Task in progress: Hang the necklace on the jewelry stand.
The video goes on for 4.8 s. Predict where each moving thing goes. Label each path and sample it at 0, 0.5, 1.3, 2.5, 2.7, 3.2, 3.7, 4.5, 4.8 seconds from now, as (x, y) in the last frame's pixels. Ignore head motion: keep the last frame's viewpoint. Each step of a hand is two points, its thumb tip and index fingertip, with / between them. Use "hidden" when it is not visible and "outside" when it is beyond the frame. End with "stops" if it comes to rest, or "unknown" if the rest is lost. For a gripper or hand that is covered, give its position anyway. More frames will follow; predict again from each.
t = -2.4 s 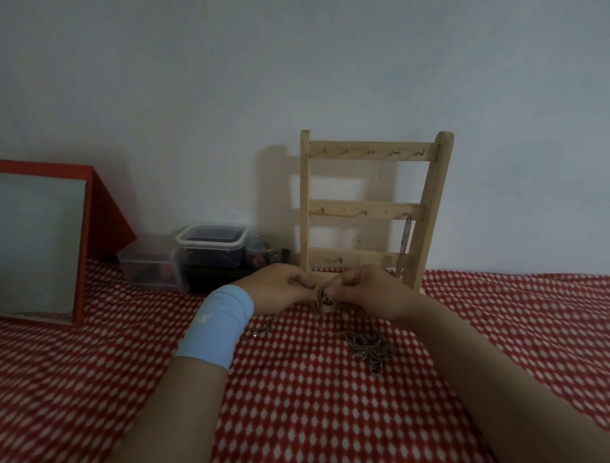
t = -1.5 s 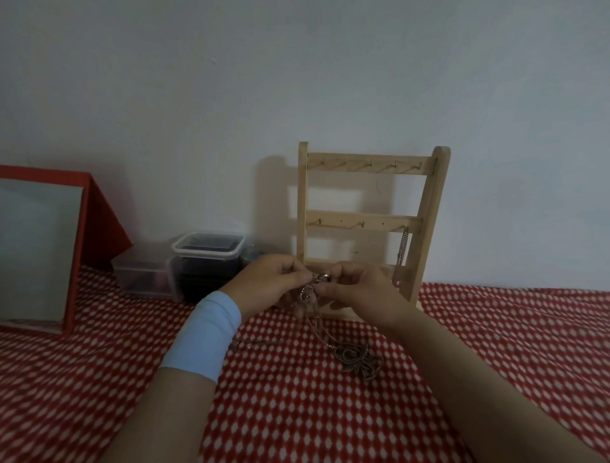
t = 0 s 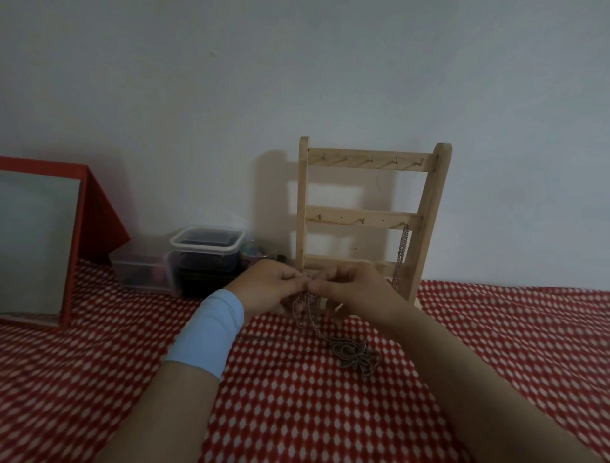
tangled silver necklace chains with leaf pendant: (330, 338) (326, 339) (338, 332) (330, 333) (330, 335) (330, 337) (330, 337) (320, 329) (310, 327)
left hand: (311, 281)/(318, 290) (308, 291)/(300, 285) (304, 268)/(309, 275) (313, 282)/(318, 275) (316, 283)/(318, 281) (314, 278)/(319, 276) (319, 289)/(320, 273) (325, 273)/(331, 280) (311, 257)/(312, 284)
right hand: (312, 285)/(312, 287) (314, 299)/(311, 305) (320, 267)/(327, 292) (319, 268)/(323, 271) (318, 275)/(336, 279) (319, 275)/(315, 285) (323, 274)/(317, 288) (330, 257)/(324, 265) (333, 253)/(331, 269)

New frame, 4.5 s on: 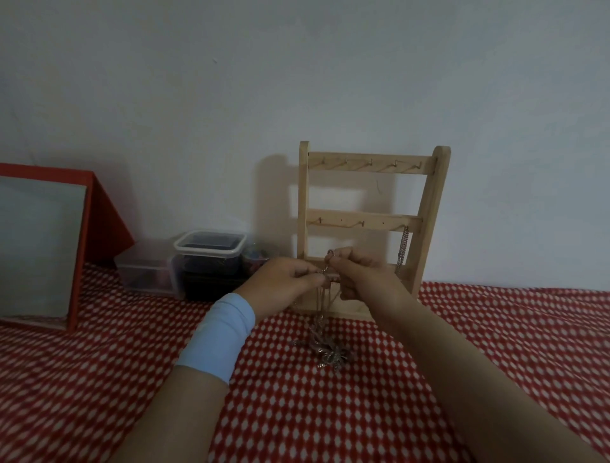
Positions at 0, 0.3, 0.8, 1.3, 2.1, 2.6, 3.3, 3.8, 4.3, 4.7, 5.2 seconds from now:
tangled silver necklace chains with leaf pendant: (321, 331) (311, 329) (279, 320) (278, 346) (281, 341) (289, 345) (287, 340) (298, 341) (286, 347) (300, 352) (305, 358)
left hand: (326, 275)/(332, 283) (311, 260)/(312, 287) (268, 236)/(273, 258) (279, 274)/(280, 291) (284, 261)/(288, 277) (324, 305)/(322, 284) (291, 251)/(300, 267) (318, 256)/(324, 267) (290, 289)/(288, 309) (343, 299)/(351, 295) (346, 337)/(343, 326)
right hand: (330, 260)/(325, 268) (333, 255)/(332, 272) (333, 286)/(340, 294) (355, 338)/(383, 337) (315, 300)/(310, 308) (320, 287)/(314, 294) (317, 304)/(318, 306) (319, 288)/(316, 289) (356, 270)/(352, 284) (326, 312)/(312, 290) (340, 291)/(334, 294)

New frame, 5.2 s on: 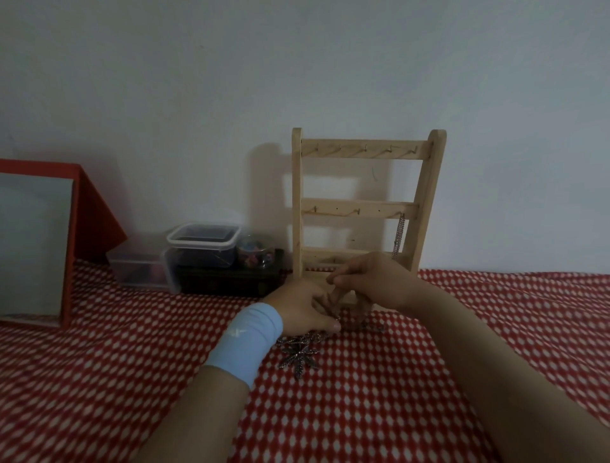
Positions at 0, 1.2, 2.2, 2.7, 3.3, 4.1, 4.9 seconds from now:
tangled silver necklace chains with leaf pendant: (303, 347) (299, 333) (291, 334) (288, 334) (292, 329) (301, 333) (302, 327)
left hand: (344, 326)/(340, 315) (312, 294)/(321, 285) (303, 263)/(304, 279) (295, 256)/(300, 279) (284, 220)/(294, 235) (328, 276)/(335, 263) (297, 258)/(306, 269)
right hand: (337, 280)/(331, 283) (325, 298)/(320, 301) (334, 288)/(318, 285) (329, 287)/(323, 292) (326, 290)/(322, 305) (321, 270)/(320, 290) (332, 253)/(324, 264)

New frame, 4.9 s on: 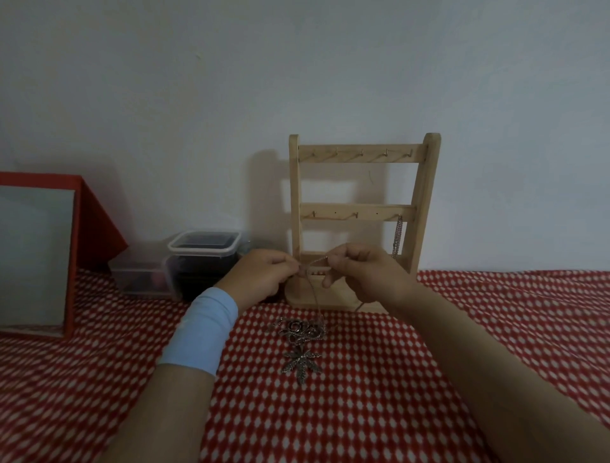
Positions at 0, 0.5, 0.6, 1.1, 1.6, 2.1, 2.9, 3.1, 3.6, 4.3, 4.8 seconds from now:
tangled silver necklace chains with leaf pendant: (303, 331) (296, 328) (291, 327) (300, 339) (347, 346) (347, 337) (326, 348) (312, 351) (288, 348) (286, 329) (276, 329)
left hand: (297, 263)/(306, 273) (258, 260)/(265, 273) (238, 272)/(247, 286) (285, 327)/(303, 321) (321, 343)/(327, 338) (332, 321)/(334, 329) (314, 334)/(328, 327) (305, 358)/(313, 340) (289, 327)/(296, 319) (274, 305)/(274, 294) (269, 300)/(272, 311)
right hand: (331, 257)/(324, 268) (324, 264)/(318, 269) (316, 276)/(308, 275) (286, 370)/(309, 348) (381, 334)/(383, 335) (372, 356)/(358, 349) (338, 343)/(330, 333) (331, 358)/(325, 350) (295, 357)/(303, 350) (309, 325)/(301, 324) (312, 315)/(318, 329)

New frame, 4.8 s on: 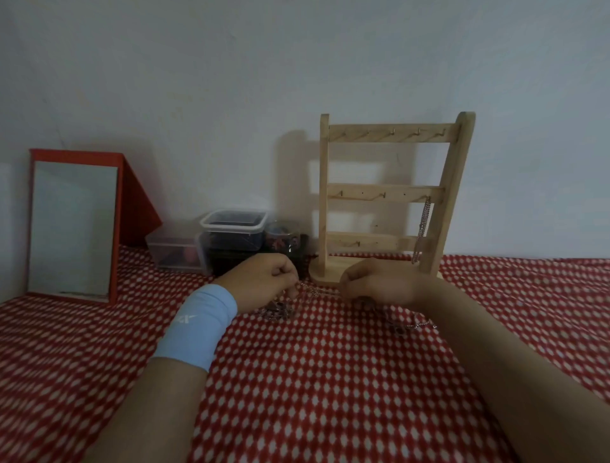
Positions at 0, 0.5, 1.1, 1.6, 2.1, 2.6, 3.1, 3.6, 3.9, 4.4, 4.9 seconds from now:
tangled silver necklace chains with leaf pendant: (303, 302) (309, 328) (307, 302) (305, 304) (305, 305) (306, 311) (302, 299) (302, 298) (295, 296) (307, 288) (316, 301)
left hand: (297, 275)/(300, 285) (304, 318)/(304, 318) (313, 291)/(317, 285) (315, 281)/(314, 282) (311, 268)/(313, 274) (311, 270)/(310, 273) (320, 268)/(310, 278) (302, 267)/(307, 272) (288, 252)/(293, 263) (264, 244)/(261, 250) (245, 290)/(270, 291)
right hand: (338, 290)/(344, 303) (313, 331)/(328, 319) (321, 283)/(324, 293) (318, 277)/(315, 287) (314, 277)/(311, 288) (312, 287)/(317, 302) (312, 261)/(312, 276) (313, 274)/(312, 281) (310, 279)/(320, 266) (323, 270)/(319, 281) (326, 286)/(340, 300)

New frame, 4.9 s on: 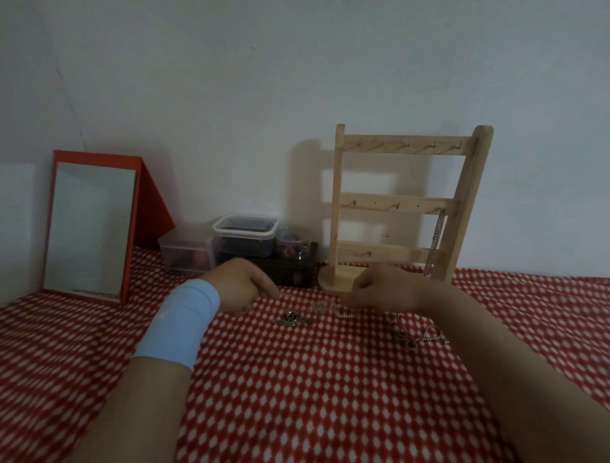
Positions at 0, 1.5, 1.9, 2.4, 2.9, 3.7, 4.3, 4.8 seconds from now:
tangled silver necklace chains with leaf pendant: (326, 310) (309, 319) (309, 309) (312, 292) (311, 310) (309, 313) stops
left hand: (255, 295)/(280, 297) (301, 288)/(300, 295) (293, 259)/(302, 275) (281, 248)/(284, 264) (301, 280)/(283, 261) (312, 284)/(305, 261) (303, 297)/(295, 275) (302, 286)/(305, 275)
right hand: (336, 295)/(350, 310) (345, 248)/(365, 267) (341, 260)/(348, 273) (347, 279)/(366, 263) (332, 273)/(337, 272) (321, 274)/(310, 275) (328, 278)/(318, 279) (312, 291)/(310, 284)

